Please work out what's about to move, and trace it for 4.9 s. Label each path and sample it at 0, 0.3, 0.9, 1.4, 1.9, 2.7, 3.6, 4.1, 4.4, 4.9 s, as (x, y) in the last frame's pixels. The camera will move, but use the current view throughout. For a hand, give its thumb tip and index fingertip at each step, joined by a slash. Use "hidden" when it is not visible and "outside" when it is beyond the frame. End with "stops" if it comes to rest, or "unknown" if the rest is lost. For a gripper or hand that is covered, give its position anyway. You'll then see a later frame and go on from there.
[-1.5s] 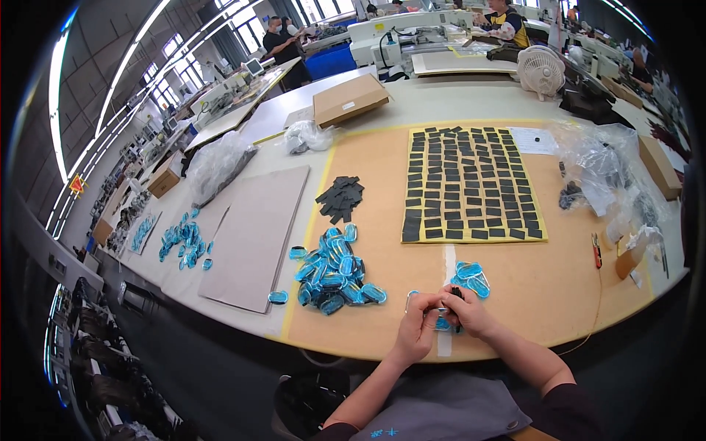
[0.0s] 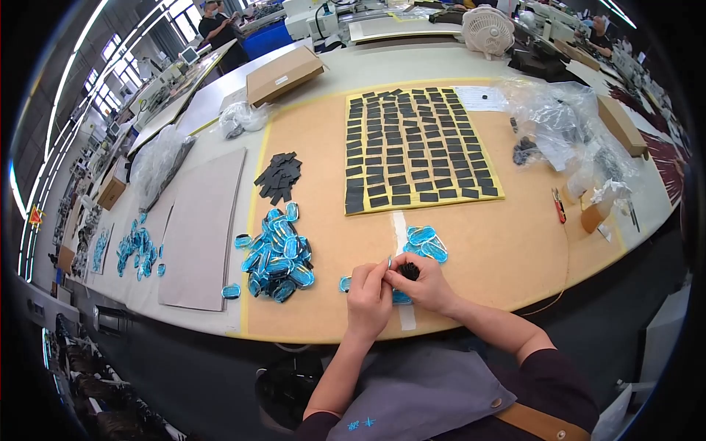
bunch of black strips: (408, 271) (410, 274) (411, 283) (415, 269) (414, 271) (434, 289) (440, 298) (403, 290) (413, 273) (405, 286)
blue oval patch with white rim: (389, 266) (390, 270) (394, 277) (398, 270) (394, 270) (366, 277) (376, 261) stops
blue oval patch with white rim: (346, 284) (346, 284) (346, 284) (346, 284) (346, 284) hidden (353, 283) (372, 282) (386, 272) (375, 290)
left hand: (386, 276)/(386, 262) (391, 283)/(390, 267) (393, 288)/(390, 272) (402, 296)/(396, 278) (390, 269)/(391, 263) (366, 269)/(366, 261) (356, 287)/(348, 281) (375, 286)/(369, 282) (387, 283)/(381, 272) (371, 276)/(375, 270)
right hand: (388, 275)/(391, 271) (392, 277)/(393, 275) (394, 290)/(397, 286) (400, 273)/(401, 275) (413, 257)/(416, 263) (423, 295)/(423, 293) (431, 289)/(433, 299) (388, 282)/(387, 286) (397, 275)/(397, 276) (387, 291)/(390, 293)

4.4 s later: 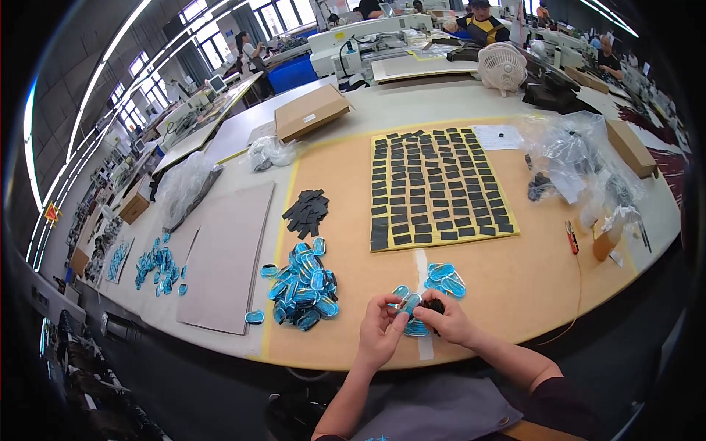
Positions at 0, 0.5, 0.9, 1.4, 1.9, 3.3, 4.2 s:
bunch of black strips: (434, 306) (425, 318) (428, 320) (430, 318) (433, 313) (438, 311) (457, 290)
blue oval patch with white rim: (408, 305) (396, 322) (401, 328) (399, 325) (405, 321) (418, 317) hidden
left hand: (408, 316)/(403, 306) (394, 310)/(398, 304) (396, 312)/(403, 305) (413, 332)/(409, 311) (414, 334)/(410, 301) (415, 335)/(414, 317) (443, 366)/(440, 363)
right hand: (418, 309)/(418, 309) (408, 323)/(411, 325) (410, 326)/(411, 327) (411, 324)/(413, 325) (414, 324)/(412, 323) (422, 300)/(422, 312) (454, 275)/(452, 283)

